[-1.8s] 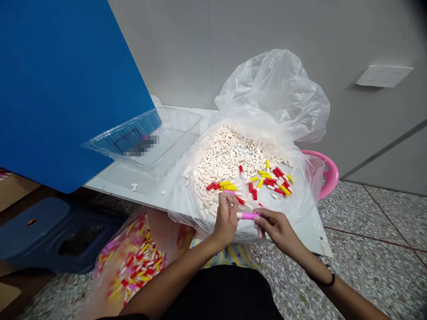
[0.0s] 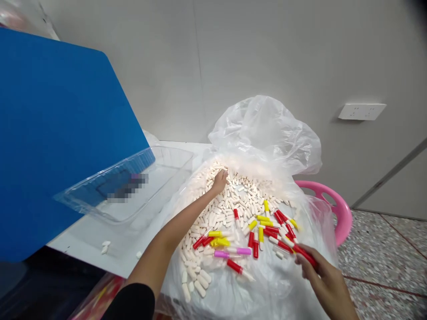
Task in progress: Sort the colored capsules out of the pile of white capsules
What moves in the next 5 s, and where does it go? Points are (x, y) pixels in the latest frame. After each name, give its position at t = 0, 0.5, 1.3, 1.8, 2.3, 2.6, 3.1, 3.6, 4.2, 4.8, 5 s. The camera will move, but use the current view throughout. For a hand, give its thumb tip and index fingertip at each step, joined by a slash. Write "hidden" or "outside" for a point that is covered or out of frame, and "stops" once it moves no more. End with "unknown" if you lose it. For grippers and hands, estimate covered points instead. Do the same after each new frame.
red and white capsule: (302, 254) (264, 223) (265, 256) (263, 266) hidden hidden hidden hidden hidden hidden hidden
pair of yellow capsules: hidden hidden hidden hidden hidden hidden (267, 224) (264, 272) (260, 272) (259, 254) (258, 252)
left hand: (226, 173)/(228, 176) (227, 199)/(234, 209) (254, 236)/(250, 261) (251, 245)/(244, 267) (225, 237)/(219, 232) (226, 243)/(222, 241) (233, 252)/(230, 253) (239, 255)/(242, 255) (248, 257)/(251, 251) (253, 242)/(253, 239) (247, 236)/(251, 236)
right hand: (299, 258)/(295, 247) (262, 223)/(259, 220) (270, 257)/(276, 276) (273, 276)/(272, 285) (264, 234)/(262, 228) (268, 226)/(264, 223) (258, 226)/(265, 225) (259, 268)/(260, 264) (254, 258)/(265, 281) (261, 248)/(272, 268) (264, 263)/(262, 255)

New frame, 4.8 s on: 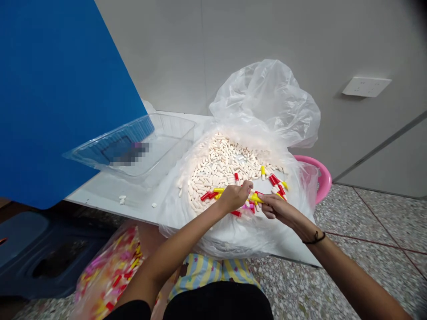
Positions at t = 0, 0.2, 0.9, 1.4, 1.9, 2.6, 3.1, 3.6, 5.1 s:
pair of yellow capsules: (256, 198) (254, 197) (244, 188) hidden hidden hidden hidden hidden hidden
yellow and white capsule: hidden hidden hidden hidden (245, 205) (232, 211) (234, 223) (239, 227) hidden
left hand: (251, 191)/(251, 189) (247, 187)/(249, 188) (235, 182)/(237, 181) (246, 199)/(252, 200) (247, 206)/(249, 215) (232, 217)/(230, 218) (234, 230)/(229, 229) (237, 233)/(231, 228) (244, 200)/(247, 197)
right hand: (258, 194)/(265, 207) (259, 202)/(258, 199) (250, 196)/(250, 198) (267, 191)/(260, 189) (251, 168)/(249, 163) (245, 207)/(247, 206) (240, 222)/(242, 219) (244, 223)/(251, 232) (243, 166)/(242, 164)

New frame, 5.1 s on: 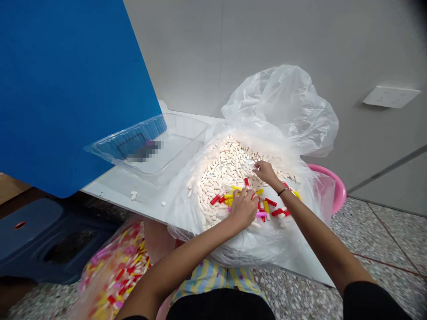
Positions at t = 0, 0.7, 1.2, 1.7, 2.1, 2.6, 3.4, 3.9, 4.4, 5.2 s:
yellow and white capsule: hidden (275, 203) (277, 226) (273, 237) (274, 257) hidden hidden hidden hidden hidden
red and white capsule: hidden hidden hidden hidden hidden hidden hidden (273, 189) (281, 179) (274, 194)
left hand: (256, 206)/(258, 203) (275, 206)/(271, 204) (276, 232)/(270, 230) (273, 247)/(264, 246) (263, 254)/(261, 251) (250, 201)/(247, 196) (230, 142)/(232, 138) (234, 154)/(234, 151) (241, 175)/(245, 182) (263, 190)/(262, 199)
right hand: (254, 170)/(254, 168) (302, 205)/(302, 201) (293, 226)/(288, 219) (283, 244)/(282, 237) (279, 255)/(289, 273) (279, 203)/(276, 203) (300, 196)/(296, 197) (275, 192)/(275, 193) (280, 179)/(281, 175) (271, 197)/(274, 190)

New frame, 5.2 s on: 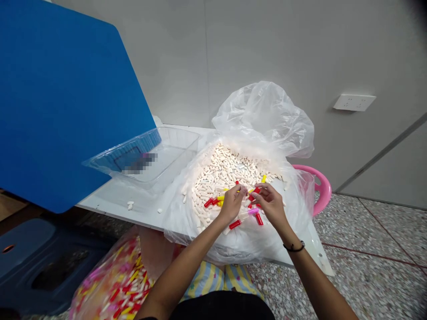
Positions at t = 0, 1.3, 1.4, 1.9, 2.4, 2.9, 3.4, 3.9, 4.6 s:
red and white capsule: (257, 190) (259, 206) hidden hidden hidden hidden hidden hidden hidden
red and white capsule: hidden (278, 195) (278, 195) (278, 186) (247, 212) (252, 219) (253, 217) hidden hidden
left hand: (247, 187)/(248, 196) (250, 198)/(244, 206) (242, 189)/(241, 197) (236, 190)/(246, 203) (237, 194)/(245, 204) (246, 201)/(247, 208) (250, 204)/(247, 203) (211, 207)/(214, 205) (239, 204)/(234, 189)
right hand: (254, 193)/(257, 187) (263, 204)/(266, 219) (266, 196)/(269, 210) (273, 187)/(273, 181) (249, 212)/(247, 209) (254, 224)/(254, 218) (256, 211)/(260, 227) (254, 197)/(255, 203) (237, 224)/(236, 204)

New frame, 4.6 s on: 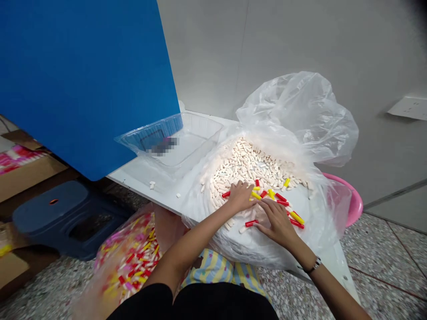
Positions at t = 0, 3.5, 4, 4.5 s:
handful of pink and yellow capsules: hidden (209, 218) (114, 305) hidden
handful of mixed colored capsules: hidden (277, 217) (144, 269) hidden
left hand: (258, 202)/(254, 187) (210, 203)/(216, 206) (113, 294)/(124, 285) (200, 240)/(202, 236)
right hand: (256, 223)/(257, 203) (274, 213)/(270, 202) (139, 269)/(137, 256) (276, 206)/(274, 197)

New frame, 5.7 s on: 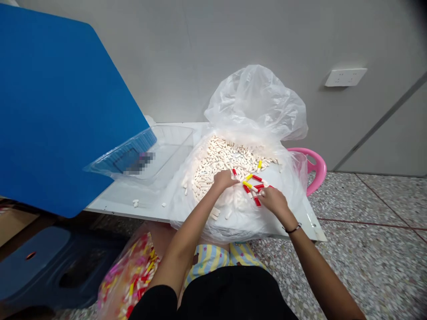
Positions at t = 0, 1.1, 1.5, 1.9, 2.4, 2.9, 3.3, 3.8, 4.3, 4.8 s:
red and white capsule: (234, 172) (225, 166) (152, 259) (134, 308) hidden hidden hidden hidden hidden hidden
handful of red and white capsules: (262, 193) (293, 194) (198, 243) hidden hidden hidden hidden hidden hidden hidden
red and white capsule: hidden hidden hidden hidden hidden hidden (255, 191) (255, 210) (257, 214) (257, 223)
left hand: (238, 181)/(230, 178) (226, 169)/(227, 172) (159, 257)/(159, 262) (130, 295)/(132, 302) (161, 269)/(161, 267) (249, 199)/(255, 198) (255, 193)/(253, 193) (251, 199)/(252, 214) (254, 204)/(252, 216) (253, 215)/(254, 226)
right hand: (260, 195)/(262, 198) (288, 187)/(289, 187) (195, 251)/(195, 253) unknown

